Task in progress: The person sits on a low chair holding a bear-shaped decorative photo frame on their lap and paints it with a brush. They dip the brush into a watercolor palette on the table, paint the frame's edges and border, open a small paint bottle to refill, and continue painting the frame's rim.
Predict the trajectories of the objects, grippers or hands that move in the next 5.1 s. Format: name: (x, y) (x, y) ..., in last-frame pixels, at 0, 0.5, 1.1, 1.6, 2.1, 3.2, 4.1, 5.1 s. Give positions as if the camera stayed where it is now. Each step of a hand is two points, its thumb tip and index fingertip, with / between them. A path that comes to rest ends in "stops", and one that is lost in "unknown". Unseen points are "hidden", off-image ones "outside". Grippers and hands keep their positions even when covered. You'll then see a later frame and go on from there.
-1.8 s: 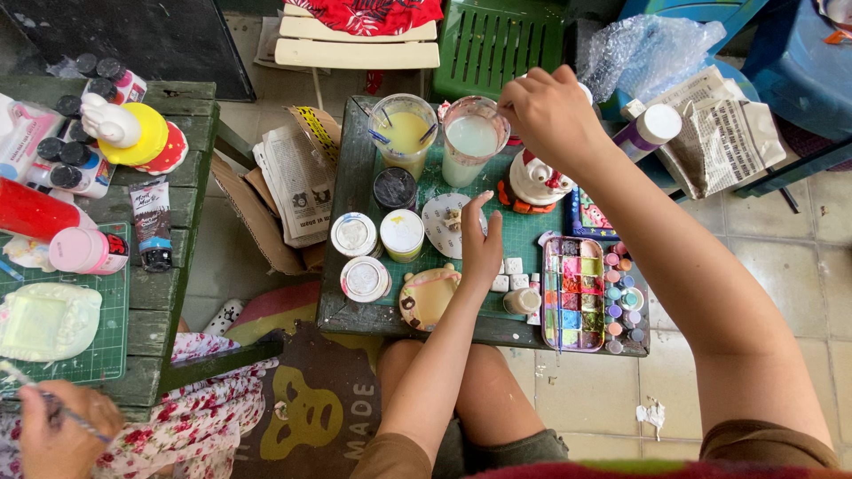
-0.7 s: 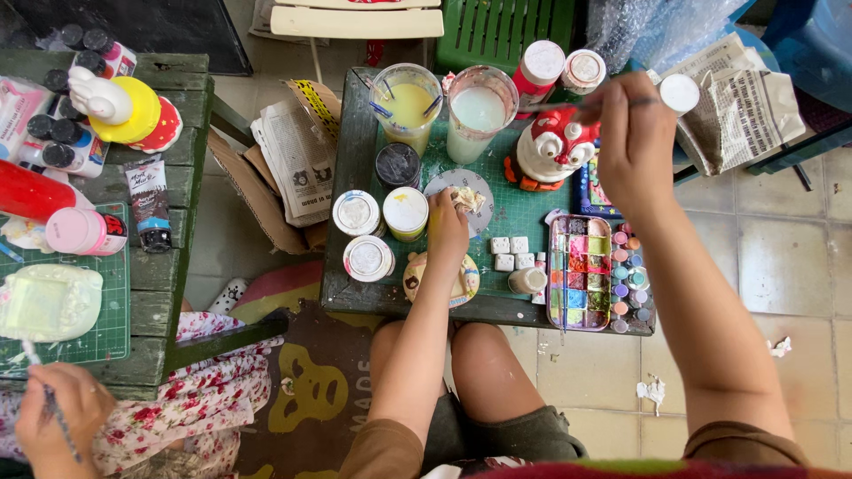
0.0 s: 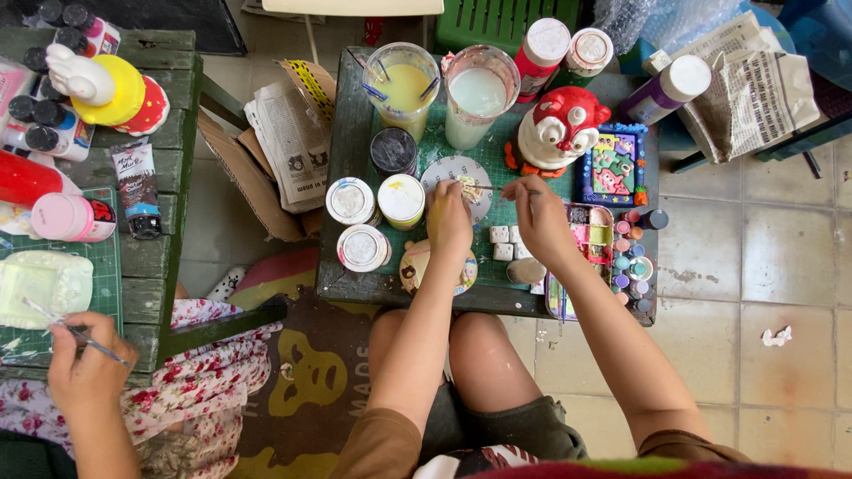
thin blue-handled paintbrush: (503, 189) (497, 191) (504, 188) (557, 227) (544, 233) (671, 299) (639, 236) (625, 200)
small white paint bottle: (526, 271) (526, 271) (526, 271) (523, 265) (533, 213) (500, 190) (473, 251) (486, 301)
left hand: (462, 203)/(460, 186) (462, 208)/(459, 189) (469, 207)/(457, 184) (468, 189)/(457, 169) (477, 196)/(472, 179) (509, 202)/(494, 174) (481, 269)/(465, 235) (499, 317)/(482, 285)
right hand: (516, 190)/(509, 192) (504, 191)/(501, 186) (508, 185)/(516, 188) (518, 284)/(541, 259) (519, 218)/(551, 221) (628, 305)/(634, 322) (600, 266)/(631, 259) (616, 244)/(618, 232)

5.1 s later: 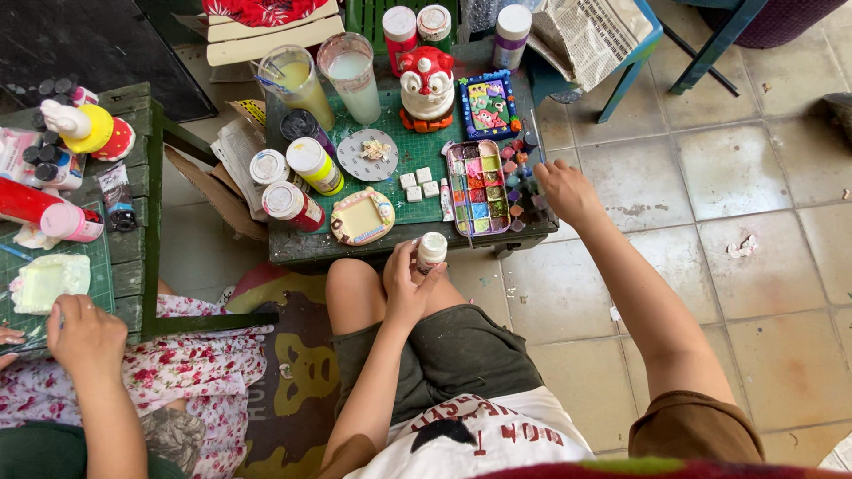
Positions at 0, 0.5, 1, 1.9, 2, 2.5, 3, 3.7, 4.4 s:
thin blue-handled paintbrush: (543, 149) (520, 186) (473, 204) (504, 219) (520, 170) (457, 214) (483, 210) (506, 202) (477, 224)
small white paint bottle: (429, 253) (445, 256) (452, 271) (493, 298) (483, 275) (481, 304) (495, 308) (502, 286) (507, 307)
left hand: (444, 265)/(423, 241) (459, 270)/(439, 240) (463, 287)/(444, 250) (472, 291)/(480, 261) (483, 289)/(464, 243) (481, 304)/(493, 268) (516, 324)/(498, 288) (514, 308)/(501, 284) (526, 325)/(527, 314)
right hand: (550, 190)/(546, 178) (509, 250)/(528, 229) (478, 280)/(486, 258) (512, 308)/(535, 278) (517, 250)/(508, 248) (492, 284)/(502, 290) (498, 284)/(509, 279) (508, 257)/(513, 257) (515, 279)/(511, 274)

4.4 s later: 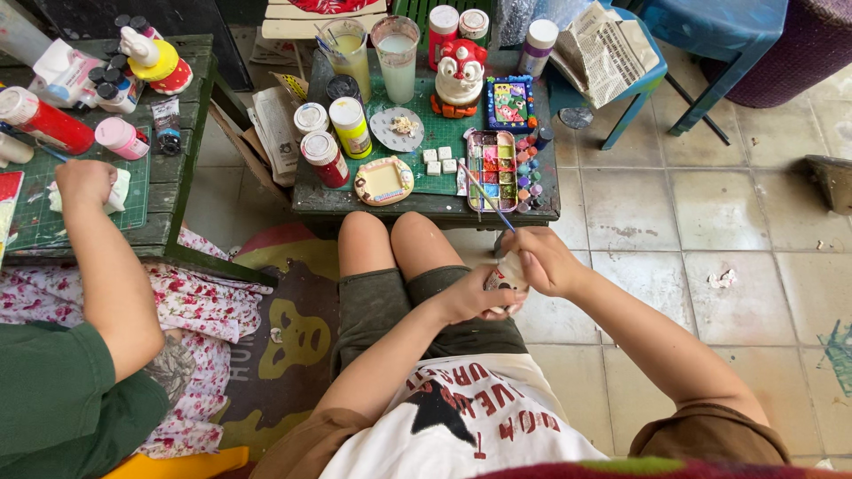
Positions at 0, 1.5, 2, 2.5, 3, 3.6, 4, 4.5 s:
thin blue-handled paintbrush: (489, 198) (530, 235) (498, 189) (489, 198) (501, 198) (500, 217) (492, 221) (493, 218)
small white paint bottle: (506, 278) (506, 301) (484, 260) (484, 270) (487, 272) (485, 279) (485, 296) (493, 295)
left hand: (521, 299)/(522, 292) (487, 295)/(502, 320) (495, 286)/(484, 289) (477, 280)/(483, 297) (493, 294)/(483, 301) (473, 276)/(480, 308) (490, 325)/(479, 327) (505, 321)/(492, 323)
right hand: (517, 251)/(513, 249) (528, 292)/(535, 274) (513, 268)/(530, 237) (515, 275)/(521, 245) (520, 274)/(520, 243) (522, 278)/(554, 256) (509, 300)/(512, 270) (499, 274)/(506, 275)

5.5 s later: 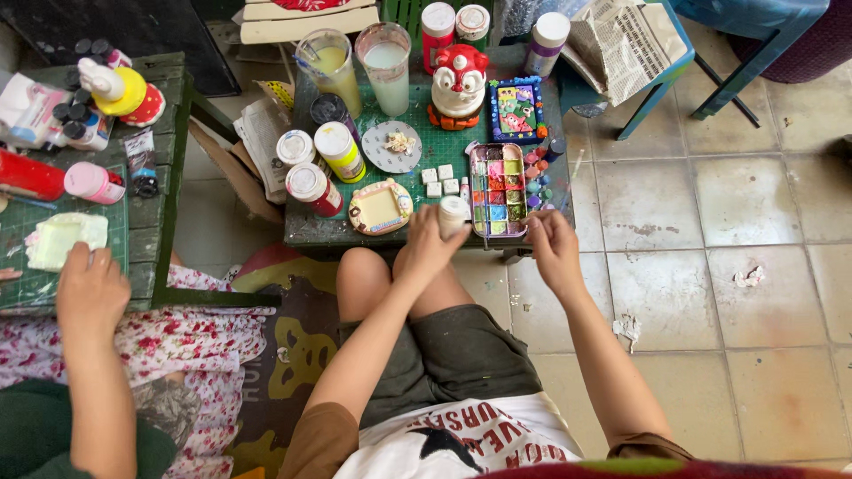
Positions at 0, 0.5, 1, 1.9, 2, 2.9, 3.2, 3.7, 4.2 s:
thin blue-handled paintbrush: (546, 206) (589, 140) (570, 168) (488, 232) (488, 233) (490, 222) (523, 181) (490, 192) (527, 246)
small white paint bottle: (451, 217) (433, 148) (433, 138) stops
small blue paint bottle: (552, 153) (558, 163) (503, 212) (451, 301) (450, 295) (461, 277) (431, 238) (422, 224) (429, 232)
small black bottle cap: (558, 146) (557, 154) (517, 208) (469, 296) (469, 291) (481, 271) (492, 231) (454, 215) (454, 215)
left hand: (472, 230)/(447, 211) (443, 162)/(428, 133) (514, 243)/(496, 211) (464, 306)/(454, 317) (460, 294)/(450, 307) (474, 275)/(465, 293) (437, 239)/(445, 255) (441, 222)/(432, 216) (448, 231)/(440, 224)
right hand: (532, 223)/(534, 231) (552, 172)/(566, 151) (517, 216)/(549, 226) (490, 307)/(530, 288) (487, 304)/(525, 291) (492, 282)/(522, 271) (500, 244)/(531, 234) (468, 225)/(481, 209) (538, 253)/(526, 248)

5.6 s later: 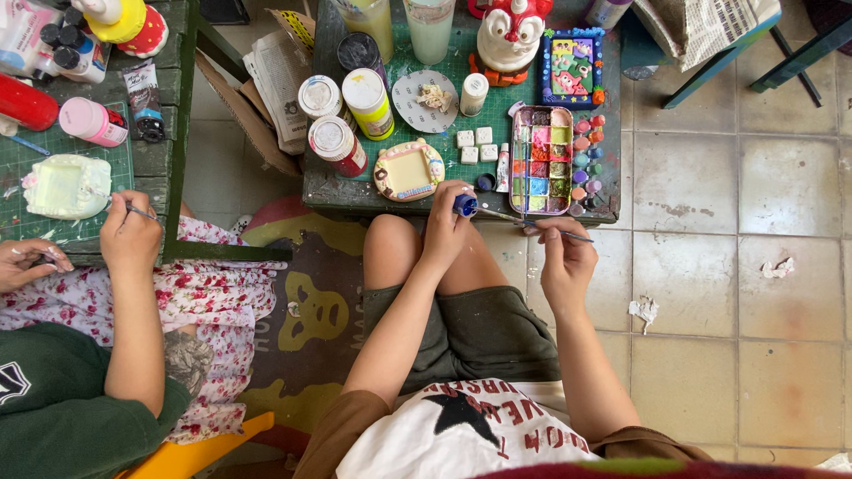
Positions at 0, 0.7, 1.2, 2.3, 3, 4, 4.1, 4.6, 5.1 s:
thin blue-handled paintbrush: (535, 226) (523, 232) (541, 221) (571, 208) (561, 207) (583, 209) (587, 199) (523, 151) (532, 161)
small black bottle cap: (485, 182) (485, 182) (485, 182) (485, 182) (485, 182) (485, 182) (485, 182) (486, 182) (505, 197)
left hand: (473, 206)/(468, 192) (472, 207)/(468, 192) (472, 206)/(467, 192) (466, 204)/(461, 193) (467, 202)/(461, 191) (468, 202)/(461, 189) (469, 199)/(462, 189) (466, 199)/(452, 183) (487, 209)/(476, 189)
right hand: (549, 227)/(542, 223) (535, 242)/(530, 235) (564, 226)/(554, 220) (580, 210)/(573, 206) (564, 222)/(560, 207) (584, 218)/(582, 204) (598, 211)/(590, 198) (479, 193)/(496, 173) (502, 208)/(535, 192)

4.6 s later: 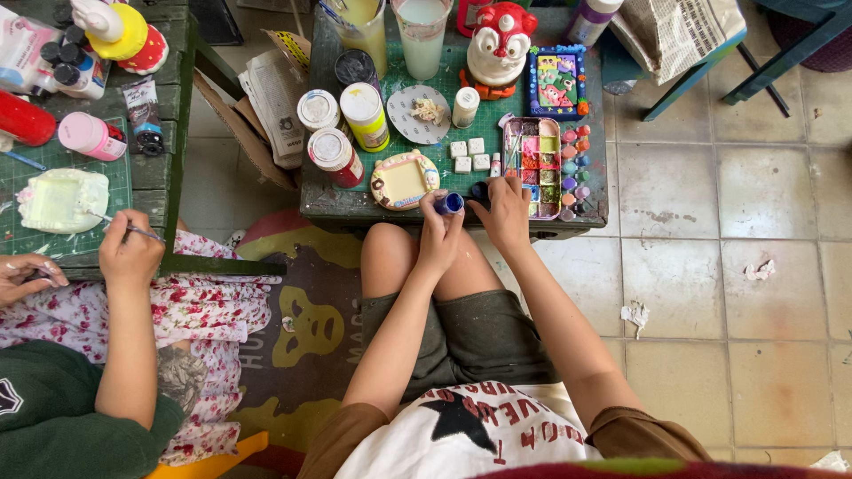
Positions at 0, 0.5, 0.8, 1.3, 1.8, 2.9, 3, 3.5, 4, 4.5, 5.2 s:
thin blue-handled paintbrush: (513, 162) (522, 170) (512, 167) (487, 174) (512, 191) (555, 208) (557, 224) (551, 194) (525, 110) (526, 107) (531, 206)
small blue paint bottle: (449, 205) (471, 211) (476, 217) (479, 227) (470, 245) (499, 277) (498, 280) (497, 219) (493, 131) stops
small black bottle cap: (478, 192) (498, 204) (491, 209) (491, 225) (473, 239) (520, 276) (520, 279) (517, 219) (496, 121) stops
cream bear-shaped photo frame: (403, 182) (403, 182) (403, 182) (403, 182) (403, 182) (403, 182) (403, 182) (403, 182) (411, 181) (410, 179) (466, 227)
left hand: (459, 210)/(445, 194) (480, 218)/(468, 200) (477, 225)/(471, 202) (484, 236)/(476, 215) (487, 236)/(486, 233) (502, 268)/(495, 241) (503, 271)/(495, 242) (469, 238)/(454, 193) (430, 210)/(395, 145) (425, 206)/(395, 141) (491, 259)/(418, 200)
right hand: (471, 203)/(487, 183) (494, 217)/(527, 200) (488, 227)/(496, 198) (492, 238)/(498, 216) (481, 257)/(516, 252) (514, 271)/(533, 252) (517, 272)/(541, 256) (512, 225)/(541, 229) (487, 135)/(498, 112) (492, 137)/(511, 120) (504, 224)/(535, 226)

